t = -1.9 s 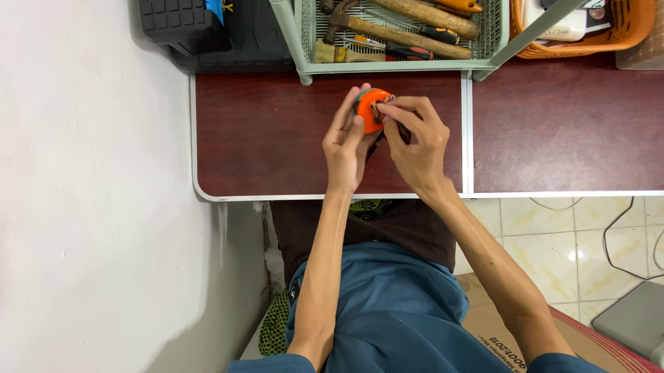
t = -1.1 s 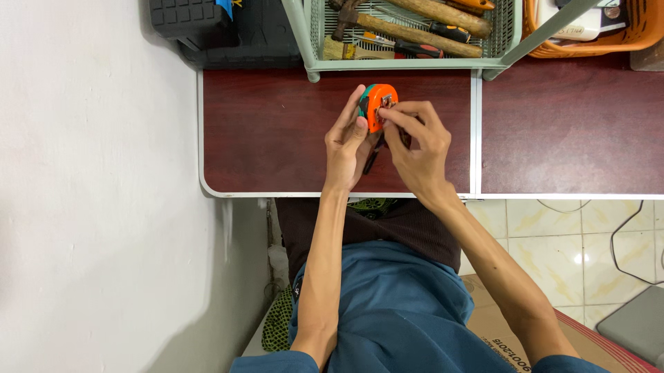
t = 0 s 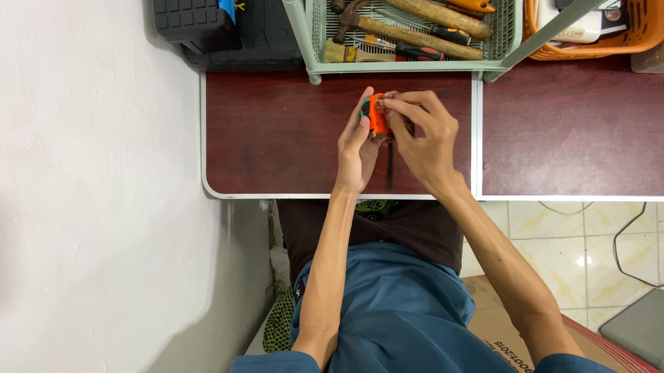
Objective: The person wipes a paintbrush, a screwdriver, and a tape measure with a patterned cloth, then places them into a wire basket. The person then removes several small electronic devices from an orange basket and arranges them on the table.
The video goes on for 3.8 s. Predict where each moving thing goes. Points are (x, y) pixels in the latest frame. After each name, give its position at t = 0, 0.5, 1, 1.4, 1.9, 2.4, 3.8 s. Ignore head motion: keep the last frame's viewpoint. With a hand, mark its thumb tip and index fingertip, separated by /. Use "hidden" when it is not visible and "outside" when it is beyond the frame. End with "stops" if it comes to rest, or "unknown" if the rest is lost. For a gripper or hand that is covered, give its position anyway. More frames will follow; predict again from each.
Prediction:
orange and teal tape measure: (376, 114) (373, 121) (371, 116) (368, 117) (391, 112) (392, 108) (383, 116)
patterned cloth: (388, 109) (388, 125) (392, 130) (395, 118) (410, 110) (409, 108) (395, 122)
left hand: (363, 116)/(370, 88) (358, 124)/(368, 87) (371, 123)/(364, 89) (366, 117)/(364, 93) (382, 121)/(377, 94) (389, 128)/(376, 93) (388, 143)/(377, 113)
right hand: (392, 114)/(387, 102) (390, 127)/(384, 118) (389, 136)/(383, 128) (400, 130)/(393, 122) (404, 127)/(399, 118) (409, 114)/(403, 106) (396, 134)/(387, 125)

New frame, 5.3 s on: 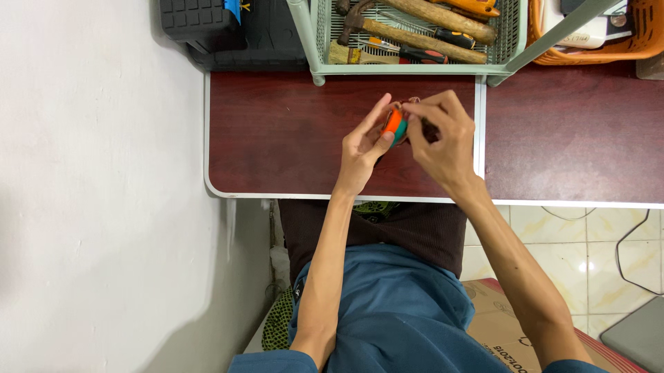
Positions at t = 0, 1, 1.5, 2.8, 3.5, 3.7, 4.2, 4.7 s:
orange and teal tape measure: (395, 125) (388, 109) (387, 117) (402, 122) (366, 122) (372, 124) (384, 113) (394, 116)
patterned cloth: (412, 108) (394, 124) (409, 108) (422, 100) (402, 128) (394, 117) (397, 123) (410, 122)
left hand: (393, 135)/(388, 100) (368, 117)/(378, 90) (372, 120)/(380, 94) (401, 141)/(395, 103) (371, 125)/(364, 109) (357, 118)/(368, 101) (367, 120)/(370, 95) (380, 119)/(382, 92)
right hand: (413, 115)/(405, 106) (395, 127)/(389, 117) (405, 116)/(399, 106) (427, 104)/(420, 92) (411, 122)/(402, 113) (397, 123)/(389, 112) (390, 143)/(382, 132) (406, 135)/(399, 127)

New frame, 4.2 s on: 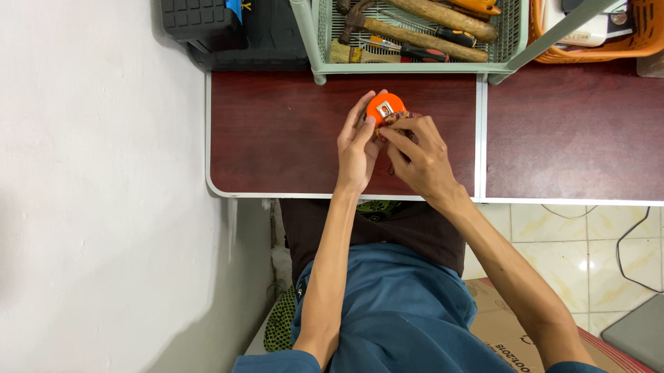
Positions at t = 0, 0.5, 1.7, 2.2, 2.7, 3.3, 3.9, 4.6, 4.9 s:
orange and teal tape measure: (386, 111) (396, 113) (394, 114) (396, 121) (382, 116) (387, 10) outside outside outside
patterned cloth: (399, 120) (412, 120) (409, 116) (418, 116) (430, 124) stops
left hand: (369, 117)/(372, 93) (383, 117)/(384, 90) (381, 122)/(385, 92) (382, 122)/(388, 97) (365, 117)/(369, 92) (376, 33)/outside outside outside outside
right hand: (393, 141)/(385, 129) (408, 133)/(402, 124) (397, 132)/(391, 125) (411, 127)/(406, 119) (419, 145)/(414, 133) (411, 38)/outside outside outside outside

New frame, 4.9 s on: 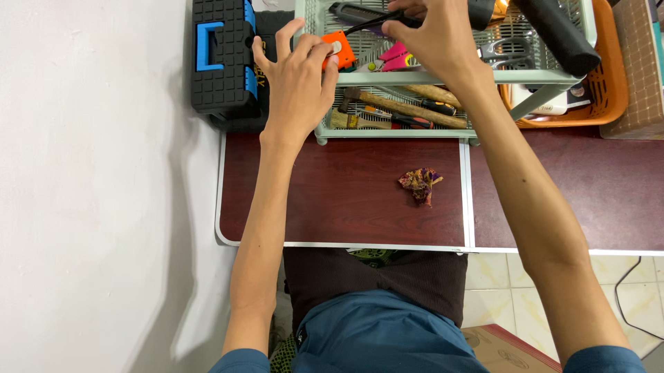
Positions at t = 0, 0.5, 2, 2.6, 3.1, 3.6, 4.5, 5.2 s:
orange and teal tape measure: (336, 50) (335, 49) (302, 55) stops
orange plastic basket: (569, 83) (569, 83) (569, 83) (569, 83) (566, 142) (565, 167) (561, 207) (495, 213)
left hand: (333, 59)/(334, 51) (335, 62)/(338, 55) (508, 156)/(515, 145) (509, 149)/(494, 130) (493, 162)/(482, 147) (511, 195)/(503, 187) (485, 183)/(475, 191) (426, 230)/(412, 245)
right hand: (390, 29)/(397, 4) (383, 35)/(384, 24) (589, 128)/(573, 127) (550, 139)/(547, 148) (556, 196)/(543, 201) (607, 213)/(619, 216) (639, 228)/(651, 218) (570, 191)/(574, 177)

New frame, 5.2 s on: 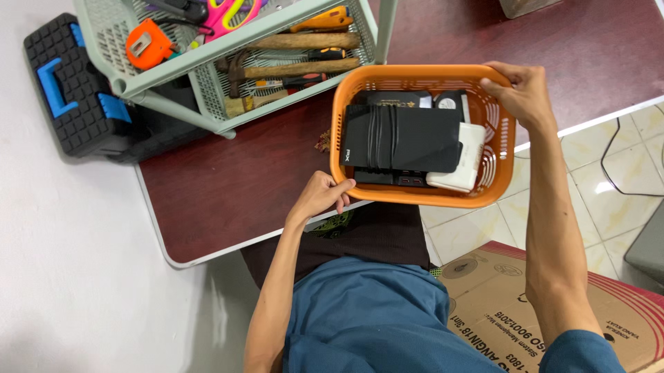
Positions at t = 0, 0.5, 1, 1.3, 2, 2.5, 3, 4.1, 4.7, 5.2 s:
patterned cloth: (324, 141) (324, 141) (300, 154) (283, 151) hidden hidden hidden (204, 164) (290, 108) (267, 132)
orange plastic basket: (423, 135) (395, 128) stops
flat black device wrapped in cable: (400, 138) (400, 138) (374, 139) (373, 134) (283, 147) (215, 193) (193, 204) (200, 194) stops
left hand: (353, 180)/(348, 199) (312, 195)/(317, 191) (291, 169)/(288, 164) (271, 170)/(254, 162) (236, 168)/(253, 152) (171, 202)/(192, 196) (148, 207)/(167, 218) (177, 184)/(186, 175) (284, 135)/(278, 121) (266, 144)/(261, 140)
right hand: (487, 84)/(489, 66) (407, 73)/(403, 63) (332, 148)/(344, 112) (330, 140)/(341, 107) (270, 108)/(286, 120) (211, 174)/(217, 170) (191, 190)/(196, 181) (210, 154)/(209, 152) (292, 118)/(292, 111) (341, 99)/(334, 91)

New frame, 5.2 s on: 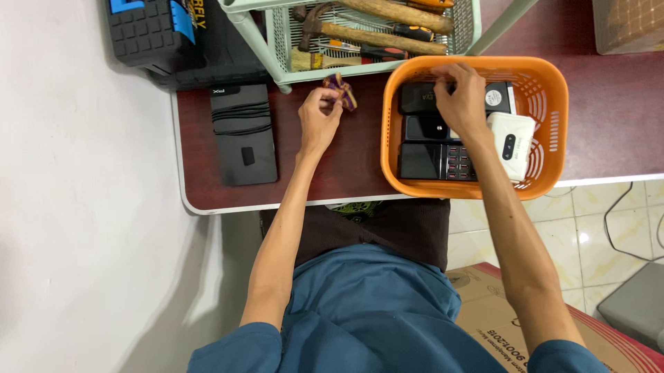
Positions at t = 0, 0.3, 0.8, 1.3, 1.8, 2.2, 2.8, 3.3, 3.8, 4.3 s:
patterned cloth: (339, 91) (367, 81) stops
orange plastic basket: (474, 126) (474, 126) (474, 126) (474, 126) (474, 126) (474, 126) (489, 130) (527, 129) (555, 126) (564, 125)
black Cataleya case: (427, 97) (442, 97) (446, 93) (344, 82) (309, 108) (302, 107) (316, 103) stops
dark blue box with white label: (438, 127) (438, 127) (438, 127) (438, 127) (438, 127) (438, 127) (452, 130) (488, 128) (517, 125) (527, 115)
left hand: (340, 102)/(337, 96) (364, 103)/(362, 88) (348, 97)/(346, 92) (318, 97)/(325, 92) (284, 116)/(295, 123) (303, 127)/(305, 124) (408, 130)/(404, 137) (448, 127)/(442, 133) (477, 134)/(474, 118) (482, 117)/(474, 105)
right hand: (437, 79)/(433, 68) (431, 113)/(445, 79) (433, 114)/(450, 73) (339, 108)/(348, 67) (322, 124)/(310, 97) (323, 119)/(313, 101) (444, 146)/(446, 115) (477, 144)/(487, 106) (501, 139)/(511, 106) (511, 126)/(523, 99)

